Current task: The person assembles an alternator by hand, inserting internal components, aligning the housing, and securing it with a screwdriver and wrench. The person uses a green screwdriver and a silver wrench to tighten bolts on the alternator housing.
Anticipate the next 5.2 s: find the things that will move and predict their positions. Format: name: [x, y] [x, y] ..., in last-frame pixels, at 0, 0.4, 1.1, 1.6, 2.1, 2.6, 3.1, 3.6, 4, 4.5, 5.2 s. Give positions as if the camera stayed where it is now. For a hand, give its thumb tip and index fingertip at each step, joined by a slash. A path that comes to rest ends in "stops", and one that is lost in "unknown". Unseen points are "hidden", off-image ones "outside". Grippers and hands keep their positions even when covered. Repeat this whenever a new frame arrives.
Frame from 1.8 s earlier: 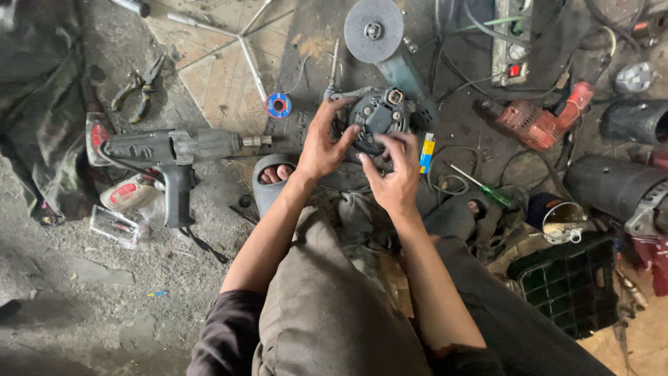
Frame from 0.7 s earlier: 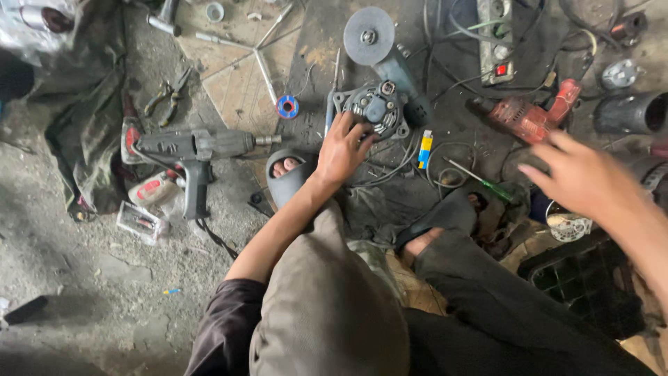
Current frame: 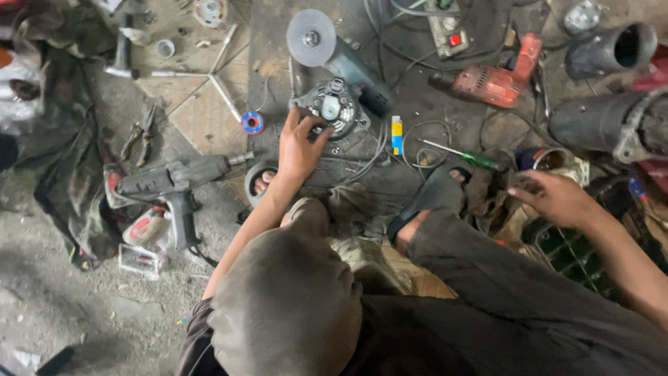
gray metal alternator: [331, 111] [337, 110] [328, 106] [328, 109] [329, 110] [324, 113] [328, 114] [327, 112] [321, 113] stops
left hand: [329, 133]/[320, 124] [332, 132]/[325, 123] [329, 128]/[322, 117] [317, 106]/[309, 97] [318, 104]/[312, 96] [311, 109]/[310, 97] [316, 110]/[308, 99] [313, 107]/[311, 93] [342, 114]/[336, 101] [339, 106]/[332, 100] [341, 111]/[331, 100]
right hand: [512, 194]/[520, 177] [524, 206]/[532, 194] [512, 202]/[524, 196] [511, 204]/[519, 200] [504, 206]/[513, 196] [501, 210]/[507, 209] [503, 211]/[510, 202] [503, 208]/[508, 202] [500, 209]/[506, 203] [499, 212]/[504, 205] [495, 217]/[502, 212]

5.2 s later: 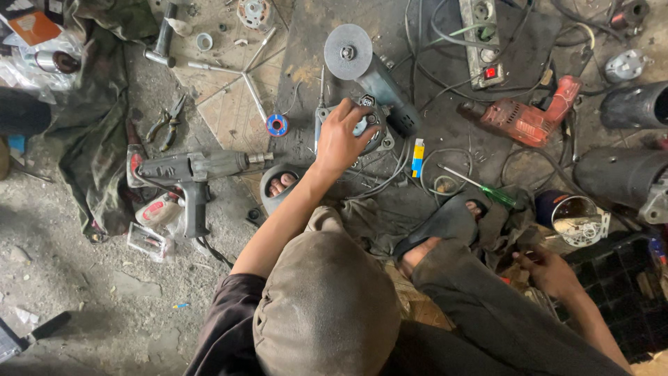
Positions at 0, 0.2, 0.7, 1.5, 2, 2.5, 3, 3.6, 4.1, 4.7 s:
silver Y-shaped socket wrench: [245, 73] [245, 73] [245, 73] [245, 73] [245, 73] [245, 73] [234, 77] [226, 77] [343, 131] [439, 91]
left hand: [376, 128]/[368, 115] [378, 126]/[370, 118] [378, 126]/[366, 115] [374, 126]/[370, 116] [373, 130]/[374, 113] [375, 127]/[372, 113] [255, 84]/[234, 78] [232, 87]/[233, 91] [330, 161]/[330, 146] [337, 135]/[326, 114]
right hand: [514, 254]/[522, 250] [509, 260]/[514, 254] [506, 260]/[512, 256] [503, 263]/[509, 254] [506, 262]/[513, 255] [506, 258]/[508, 255] [510, 258]/[517, 258] [432, 144]/[433, 114] [327, 133]/[327, 117] [422, 92]/[439, 60]

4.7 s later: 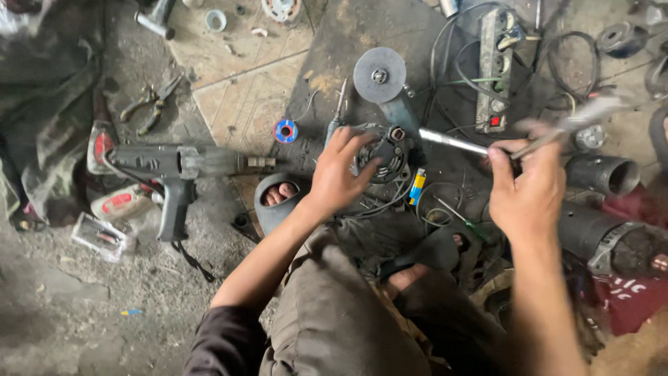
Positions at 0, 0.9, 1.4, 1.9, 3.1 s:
silver Y-shaped socket wrench: [511, 156] [438, 144] [441, 147] [437, 152] [437, 153]
left hand: [379, 161]/[372, 136] [402, 162]/[403, 145] [436, 175]/[444, 140] [440, 169]/[443, 156] [441, 167]/[443, 156]
right hand: [493, 150]/[522, 128] [434, 166]/[415, 152] [463, 149]/[503, 158] [440, 236]/[446, 195] [474, 225]/[457, 206]

